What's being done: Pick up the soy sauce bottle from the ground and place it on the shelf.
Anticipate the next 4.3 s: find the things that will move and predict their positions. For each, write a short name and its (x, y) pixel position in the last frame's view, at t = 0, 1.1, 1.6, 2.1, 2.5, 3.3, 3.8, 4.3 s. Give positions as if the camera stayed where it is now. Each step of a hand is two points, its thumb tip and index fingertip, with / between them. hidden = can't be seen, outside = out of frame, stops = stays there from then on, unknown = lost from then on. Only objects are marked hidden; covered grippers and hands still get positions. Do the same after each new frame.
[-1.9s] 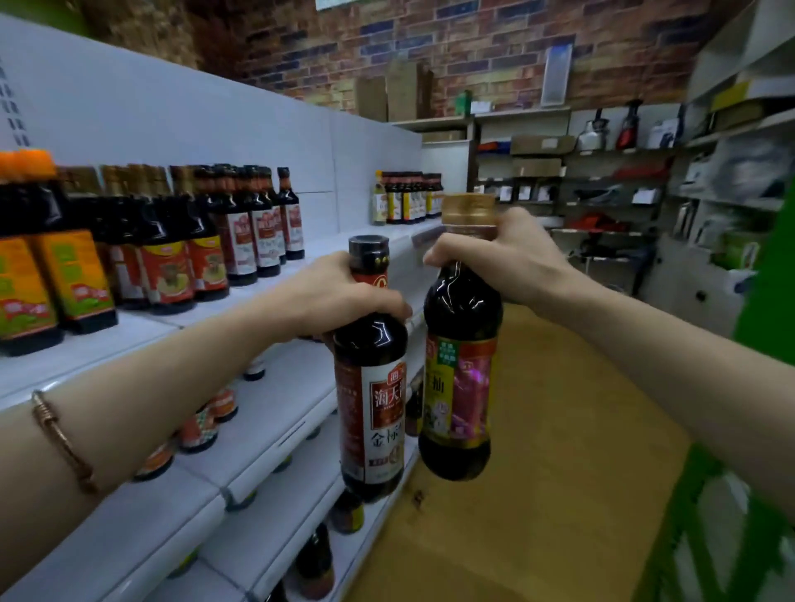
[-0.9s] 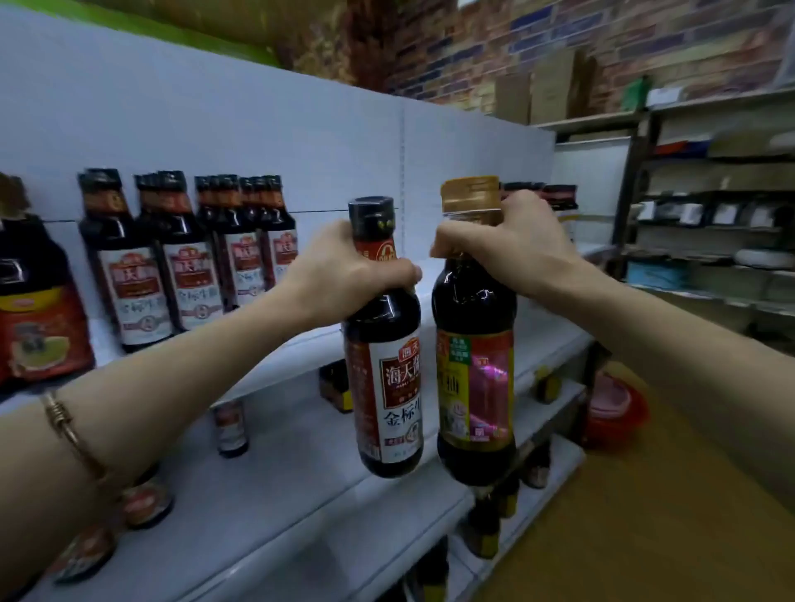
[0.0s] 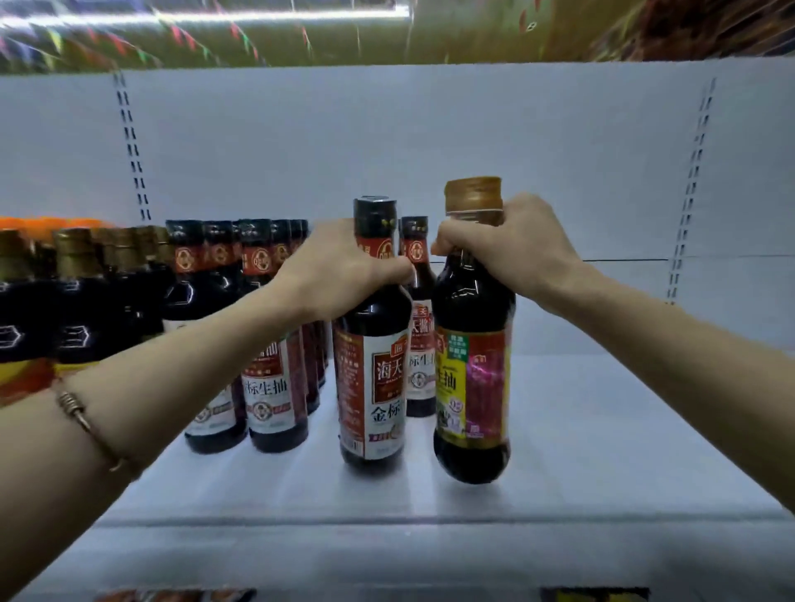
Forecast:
gold-capped soy sauce bottle with yellow label: (473, 341) (485, 354) (483, 354) (483, 354) (498, 341) (475, 302) stops
left hand: (413, 264)/(395, 266) (393, 351)/(349, 276) (385, 356)/(329, 285) (447, 419)/(441, 351) (522, 412)/(490, 364) (492, 347)/(459, 328) (482, 341)/(447, 320) (480, 359)/(444, 339)
right hand: (434, 237)/(451, 253) (453, 260)/(477, 293) (456, 259)/(466, 287) (464, 309)/(470, 302) (492, 302)/(491, 278) (473, 273)/(469, 268) (471, 272)/(476, 266) (480, 279)/(501, 258)

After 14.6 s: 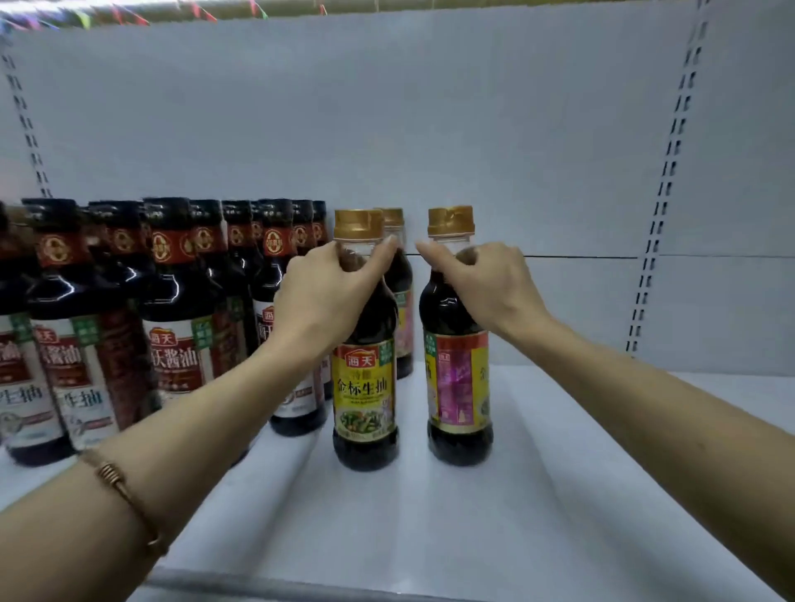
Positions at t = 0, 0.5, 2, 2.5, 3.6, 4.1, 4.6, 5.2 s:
gold-capped soy sauce bottle with yellow label: (364, 348) (364, 346) (384, 314) (385, 313) (384, 315) (384, 315) (384, 315) hidden
gold-capped soy sauce bottle with yellow label: (455, 344) (456, 346) (442, 303) (440, 299) (433, 324) (433, 324) (433, 324) hidden
left hand: (394, 232)/(378, 278) (398, 358)/(340, 271) (402, 366)/(374, 328) (400, 364)/(375, 325) (375, 392)/(374, 378) outside/(279, 581) unknown
right hand: (417, 239)/(472, 293) (423, 269)/(434, 281) (417, 349)/(456, 316) (415, 342)/(457, 316) (383, 361)/(407, 330) (237, 574)/(270, 492) unknown

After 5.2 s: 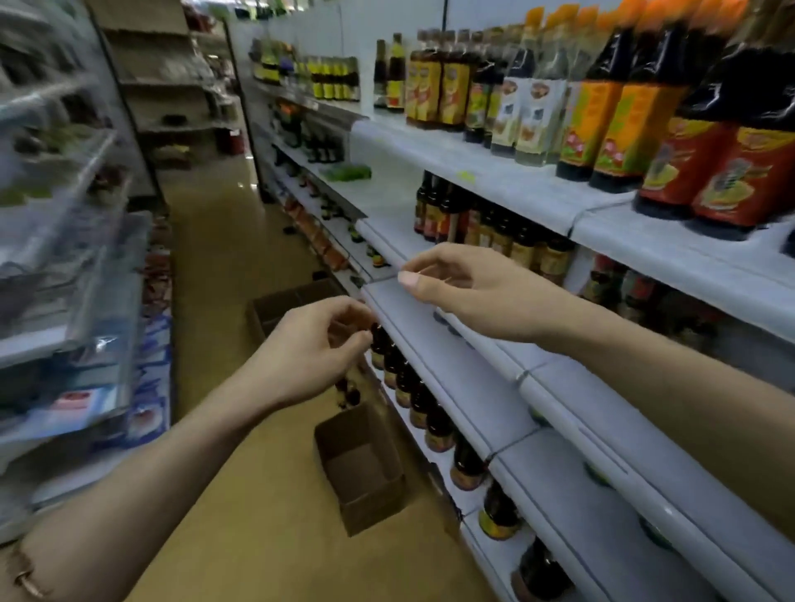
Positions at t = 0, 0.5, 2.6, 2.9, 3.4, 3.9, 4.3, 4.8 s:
gold-capped soy sauce bottle with yellow label: (342, 392) (342, 392) (342, 392) (342, 392) (337, 385) (333, 378) (326, 324) (320, 264)
gold-capped soy sauce bottle with yellow label: (353, 396) (353, 396) (353, 396) (353, 396) (353, 397) (346, 387) (335, 344) (319, 254)
left hand: (371, 328)/(382, 315) (264, 247)/(271, 240) (331, 374)/(343, 371) (335, 380)/(342, 377) unknown
right hand: (396, 270)/(396, 267) (266, 199)/(271, 203) (337, 361)/(353, 364) (340, 375)/(359, 376) (343, 388)/(359, 390) (340, 378)/(351, 381) (330, 333)/(339, 340) (316, 235)/(324, 254)

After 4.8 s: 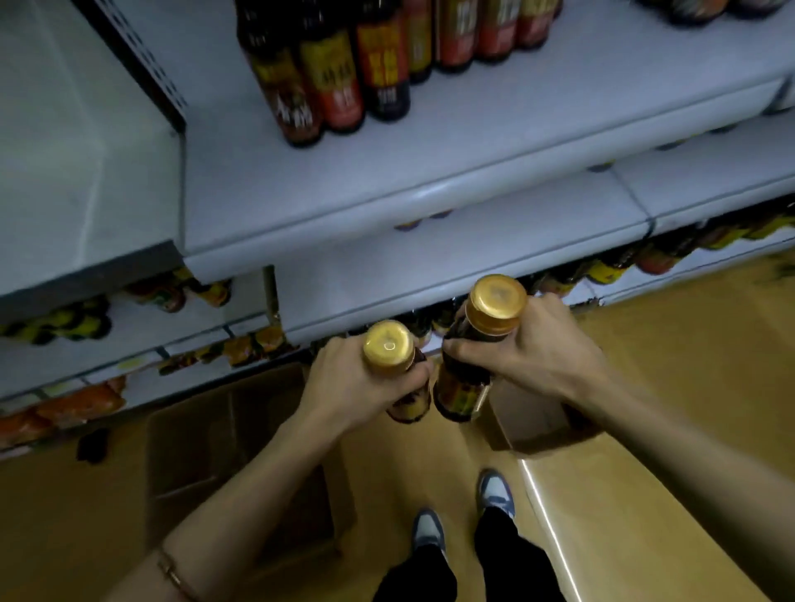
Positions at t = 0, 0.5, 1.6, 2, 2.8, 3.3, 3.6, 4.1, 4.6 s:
gold-capped soy sauce bottle with yellow label: (399, 375) (381, 229) hidden hidden hidden hidden hidden hidden outside
gold-capped soy sauce bottle with yellow label: (475, 354) outside hidden hidden hidden hidden hidden hidden hidden
left hand: (435, 363)/(415, 347) (538, 104)/(459, 119) unknown

